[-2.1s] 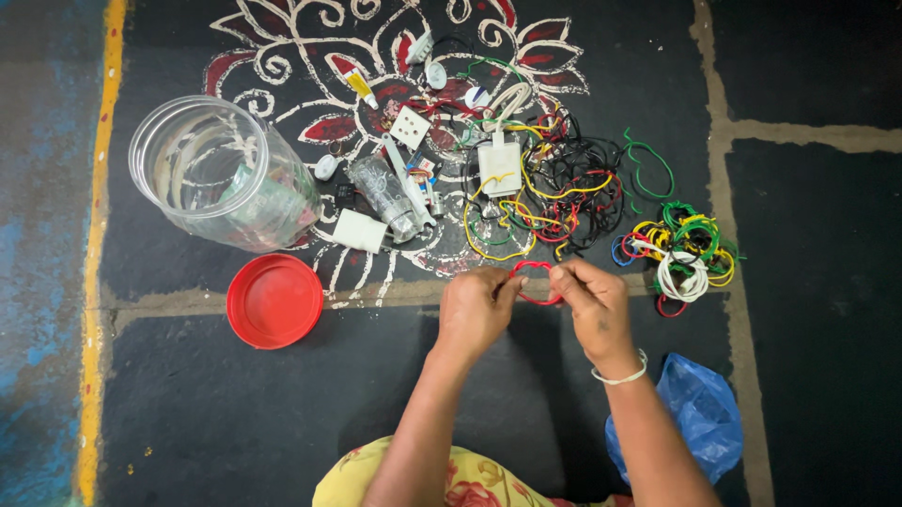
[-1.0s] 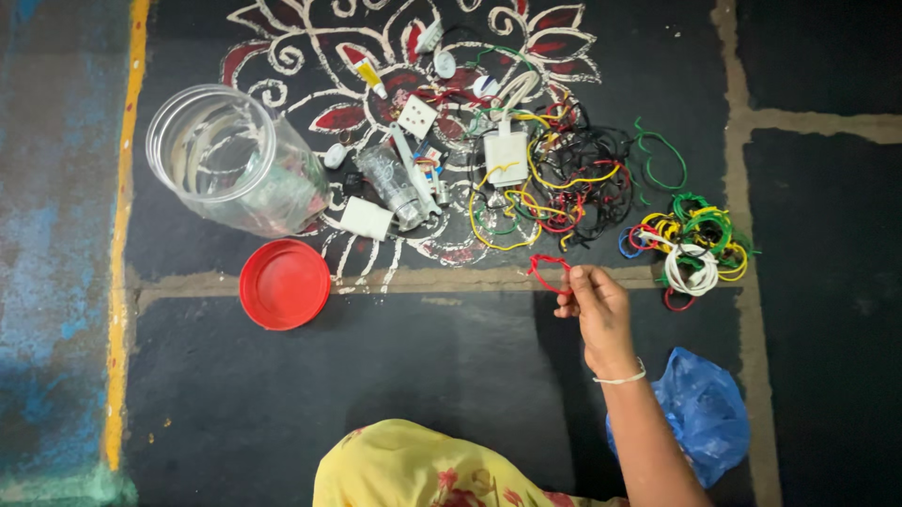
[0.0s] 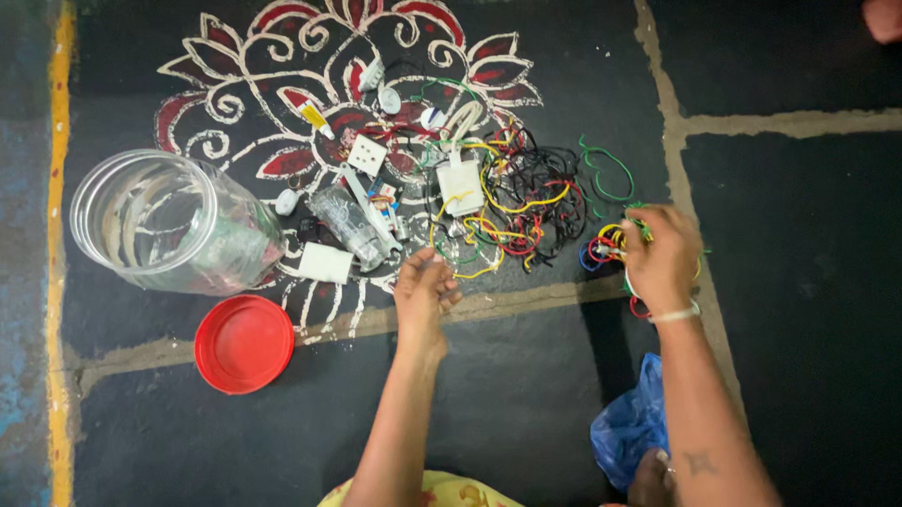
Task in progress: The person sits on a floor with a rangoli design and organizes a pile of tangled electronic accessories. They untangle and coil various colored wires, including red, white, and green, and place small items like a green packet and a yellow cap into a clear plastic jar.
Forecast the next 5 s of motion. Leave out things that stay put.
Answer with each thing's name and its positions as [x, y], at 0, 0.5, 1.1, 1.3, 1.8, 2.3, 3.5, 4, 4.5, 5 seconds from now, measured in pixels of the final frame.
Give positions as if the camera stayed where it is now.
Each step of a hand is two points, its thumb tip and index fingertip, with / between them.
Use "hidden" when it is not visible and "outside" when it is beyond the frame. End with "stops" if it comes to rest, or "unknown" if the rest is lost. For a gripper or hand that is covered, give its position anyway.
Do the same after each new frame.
green wire: [607, 173] [591, 149] [463, 365] [495, 348] [496, 386] [434, 298] [415, 323] [323, 250] [509, 185] [521, 244]
left hand: [438, 261]/[433, 253] [439, 260]/[441, 258] [471, 270]/[488, 255] [482, 285]/[498, 272] [480, 293]/[476, 296] [424, 260]/[435, 276] [410, 263]/[421, 270] [323, 254]/[341, 236] [514, 291]/[511, 303] [520, 292]/[521, 314]
right hand: [628, 225]/[634, 214] [595, 154]/[600, 150] [495, 286]/[482, 300] [499, 296]/[491, 315] [486, 320]/[479, 339] [447, 302]/[442, 297] [431, 341]/[429, 344] [481, 348]/[473, 362] [557, 189]/[541, 201] [573, 116]/[556, 127]

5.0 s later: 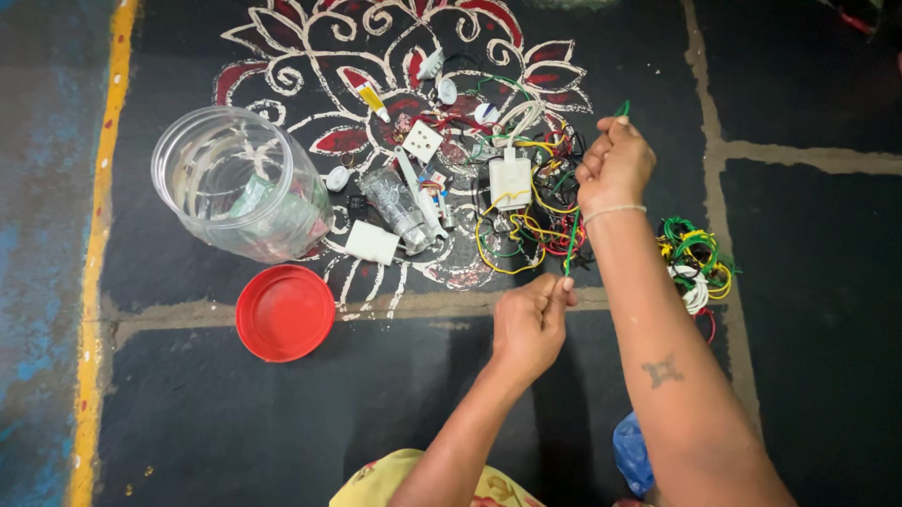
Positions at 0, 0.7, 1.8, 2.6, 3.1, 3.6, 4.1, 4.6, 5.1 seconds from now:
green wire: [575, 232] [592, 205] [638, 151] [520, 307] [646, 228] [529, 237] [545, 282] [529, 250] [493, 251]
left hand: [569, 279]/[565, 301] [562, 289]/[568, 303] [560, 305]/[576, 297] [333, 241]/[345, 223] [536, 298]/[551, 300] [427, 231]/[446, 236] [484, 259]/[500, 257] [511, 250]/[531, 265] [495, 237]/[511, 238]
right hand: [624, 116]/[606, 126] [671, 121]/[649, 129] [734, 122]/[696, 142] [578, 279]/[556, 294] [691, 194]/[672, 203] [606, 228]/[611, 228] [585, 282]/[590, 278] [567, 254]/[565, 248] [516, 299]/[505, 281]

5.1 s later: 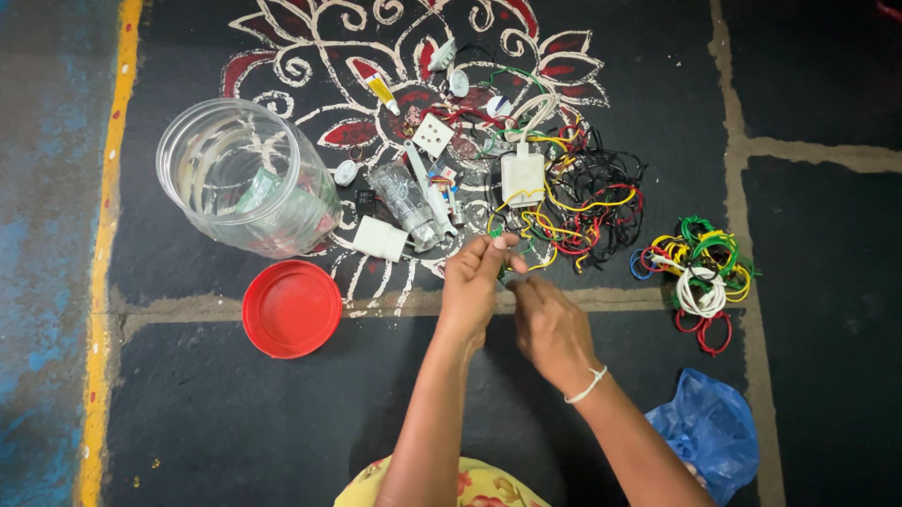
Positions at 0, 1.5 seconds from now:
green wire: [500, 253] [526, 265]
left hand: [503, 240]/[519, 241] [512, 261]/[518, 291]
right hand: [523, 302]/[512, 284] [536, 287]/[547, 268]

